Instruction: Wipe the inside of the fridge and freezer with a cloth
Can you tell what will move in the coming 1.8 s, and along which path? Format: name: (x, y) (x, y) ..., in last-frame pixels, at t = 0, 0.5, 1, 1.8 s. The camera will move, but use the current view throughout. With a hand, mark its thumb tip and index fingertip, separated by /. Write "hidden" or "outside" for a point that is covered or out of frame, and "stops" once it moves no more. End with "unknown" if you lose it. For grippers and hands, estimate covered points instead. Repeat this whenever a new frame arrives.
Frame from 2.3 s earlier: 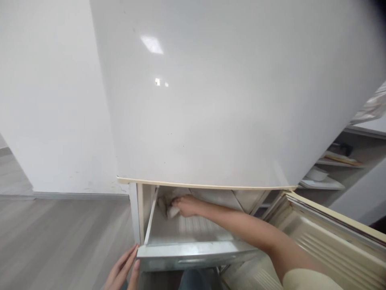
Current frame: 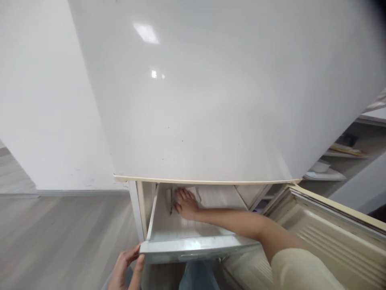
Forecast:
white cleaning cloth: (181, 198) (197, 210) (199, 215) (213, 218)
right hand: (174, 204)/(176, 191) (200, 216)/(193, 202) (201, 229)/(191, 209) (219, 223)/(212, 223)

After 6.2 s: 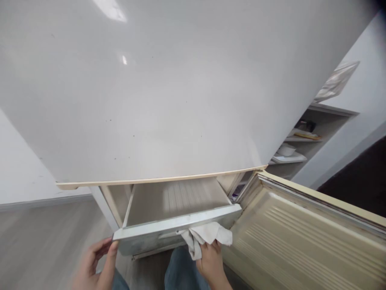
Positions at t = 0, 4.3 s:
white cleaning cloth: (204, 237) (166, 244)
white freezer drawer with clear front: (177, 213) (173, 192)
right hand: (200, 253)/(193, 241) (180, 229)/(170, 232)

